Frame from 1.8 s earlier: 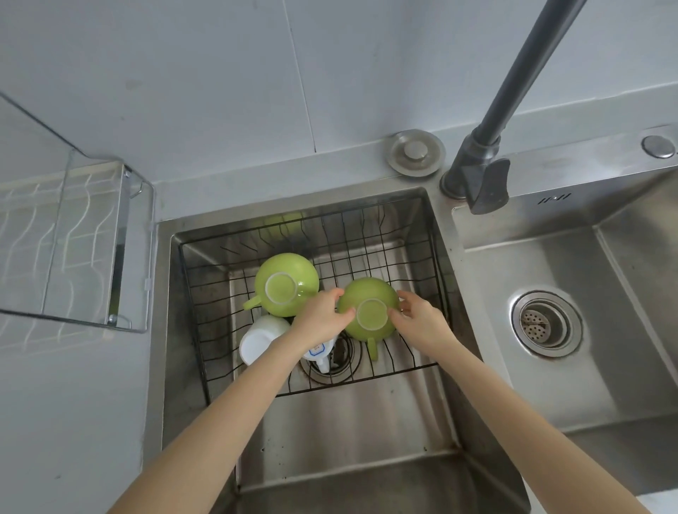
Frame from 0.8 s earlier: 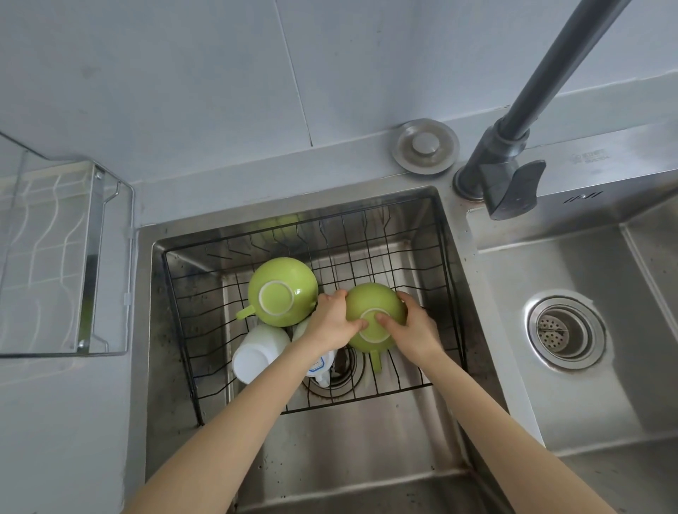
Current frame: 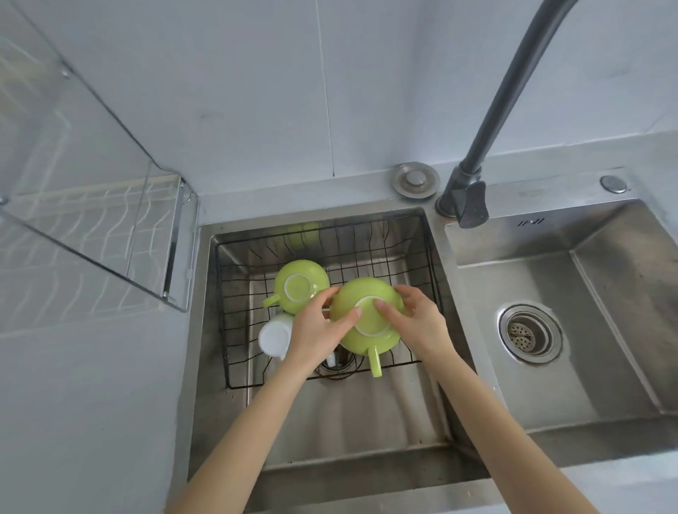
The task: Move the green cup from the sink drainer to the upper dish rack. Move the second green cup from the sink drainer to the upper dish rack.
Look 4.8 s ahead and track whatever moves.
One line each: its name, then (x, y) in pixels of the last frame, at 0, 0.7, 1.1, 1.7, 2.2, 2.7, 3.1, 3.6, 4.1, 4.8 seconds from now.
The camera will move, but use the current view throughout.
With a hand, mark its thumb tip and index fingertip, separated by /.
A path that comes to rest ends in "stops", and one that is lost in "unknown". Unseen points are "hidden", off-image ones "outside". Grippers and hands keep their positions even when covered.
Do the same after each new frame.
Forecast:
green cup: (368, 316) (232, 402) (118, 418) (40, 325) (97, 261) (112, 253) stops
left hand: (359, 307)/(342, 283) (209, 432)/(196, 357) (80, 461)/(75, 372) outside/(1, 289) (64, 271)/(74, 231) (83, 261)/(93, 228) (73, 258)/(84, 232) (14, 317)/(20, 273) (86, 384)/(101, 335) (261, 339)/(259, 304)
right hand: (374, 300)/(390, 286) (239, 388)/(261, 357) (102, 421)/(145, 373) (14, 315)/(69, 284) (82, 243)/(110, 234) (90, 232)/(126, 224) (91, 240)/(124, 239) (49, 306)/(92, 263) (158, 380)/(182, 333) (303, 337)/(317, 303)

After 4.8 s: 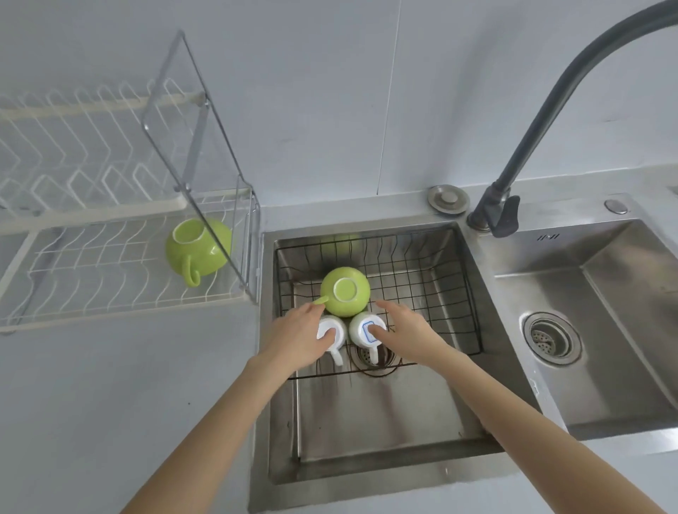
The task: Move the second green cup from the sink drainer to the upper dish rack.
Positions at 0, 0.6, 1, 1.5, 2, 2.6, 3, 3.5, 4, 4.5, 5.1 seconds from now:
green cup: (345, 291) (345, 291) (347, 290) (347, 285) (356, 277) (317, 335) (242, 357) (152, 353) (105, 295) (109, 265) (113, 266)
left hand: (335, 323)/(327, 296) (340, 286)/(327, 279) (344, 286)/(327, 278) (346, 278)/(327, 265) (355, 269)/(338, 262) (297, 334)/(292, 324) (201, 372)/(206, 347) (110, 388)/(113, 331) (68, 315)/(69, 284) (79, 279)/(83, 265) (89, 279)/(79, 248)
right hand: (370, 322)/(376, 296) (368, 292)/(378, 297) (355, 292)/(362, 301) (352, 285)/(362, 293) (363, 276)/(376, 268) (317, 336)/(341, 303) (247, 346)/(266, 323) (139, 342)/(175, 311) (85, 266)/(119, 248) (105, 238)/(121, 249) (87, 272)/(122, 239)

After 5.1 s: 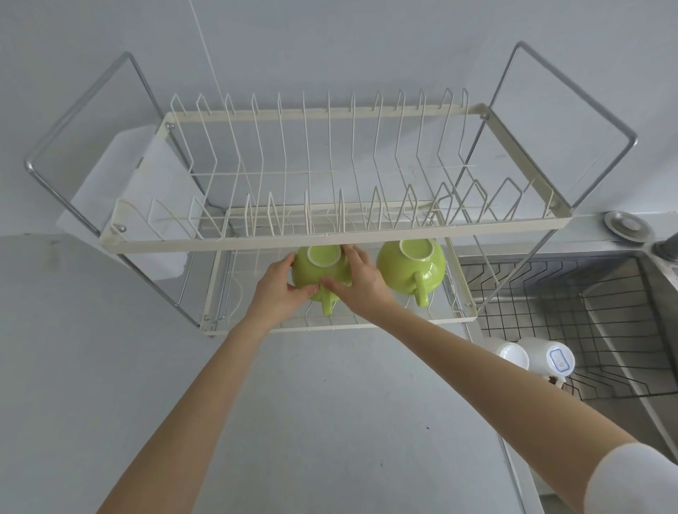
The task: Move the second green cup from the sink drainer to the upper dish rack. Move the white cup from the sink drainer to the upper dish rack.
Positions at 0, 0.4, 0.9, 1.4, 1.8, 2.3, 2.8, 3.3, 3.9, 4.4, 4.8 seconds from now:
white cup with blue label: (549, 358) (549, 358) (549, 358) (549, 358) (549, 358) (549, 358) (549, 358) (549, 358) (551, 354) (580, 345) (673, 339)
left hand: (318, 285)/(295, 252) (317, 283)/(294, 248) (315, 286)/(289, 251) (333, 315)/(314, 272) (434, 362)/(409, 310) (577, 378)/(544, 326) (596, 378)/(567, 329) (568, 371)/(546, 325) (559, 366)/(541, 330) (595, 363)/(571, 325) outside/(657, 313)
right hand: (321, 279)/(339, 246) (321, 274)/(338, 242) (323, 279)/(347, 239) (378, 323)/(388, 264) (470, 366)/(476, 301) (609, 375)/(602, 318) (635, 370)/(623, 325) (583, 356)/(569, 334) (563, 352)/(551, 340) (593, 341)/(576, 334) outside/(659, 323)

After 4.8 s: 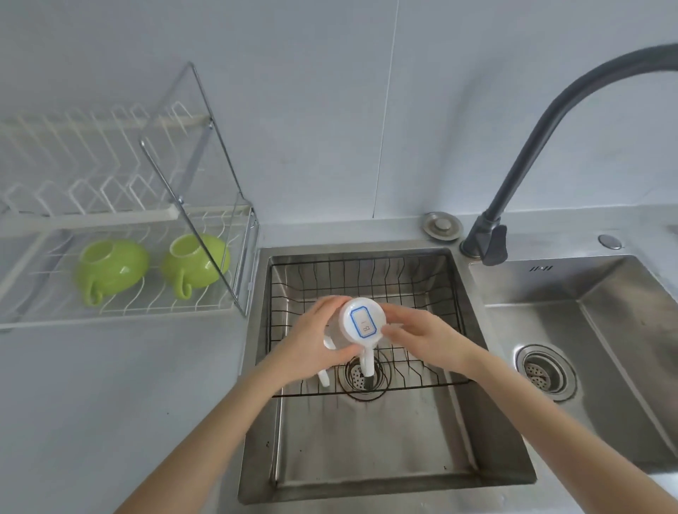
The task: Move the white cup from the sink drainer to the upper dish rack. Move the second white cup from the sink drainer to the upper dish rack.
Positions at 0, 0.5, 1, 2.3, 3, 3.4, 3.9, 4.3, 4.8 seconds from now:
white cup with blue label: (358, 323) (288, 291) (37, 173) (128, 160) (134, 162) stops
left hand: (367, 350)/(361, 300) (280, 319)/(281, 246) outside (112, 155)/(121, 127) (59, 99)/(67, 68) (59, 51)/outside (220, 113)/(217, 64) (299, 239)/(291, 212) (308, 324)/(298, 310)
right hand: (378, 326)/(358, 309) (309, 308)/(308, 263) (68, 184)/(96, 119) (119, 158)/(143, 131) (93, 105)/(85, 42) (119, 82)/outside (290, 168)/(295, 112) (337, 254)/(343, 221) (333, 323)/(338, 306)

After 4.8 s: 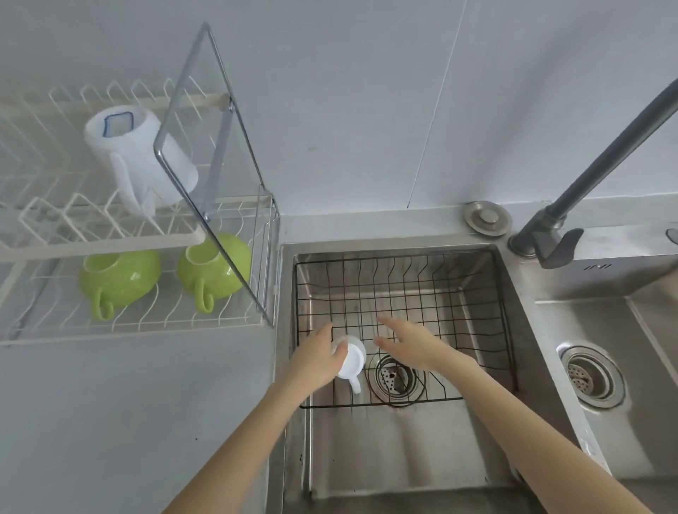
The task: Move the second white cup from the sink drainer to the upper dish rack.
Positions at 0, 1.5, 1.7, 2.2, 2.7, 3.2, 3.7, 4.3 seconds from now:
plain white cup: (349, 356) (363, 345) (363, 344) (332, 364) (182, 351) outside outside (4, 170)
left hand: (345, 337)/(330, 317) (363, 374)/(352, 317) (361, 375)/(353, 316) (335, 406)/(322, 343) (129, 434)/(118, 313) outside outside outside
right hand: (373, 336)/(375, 313) (376, 339)/(369, 329) (379, 340)/(369, 334) (367, 382)/(341, 339) (185, 389)/(216, 307) outside outside outside/(7, 121)

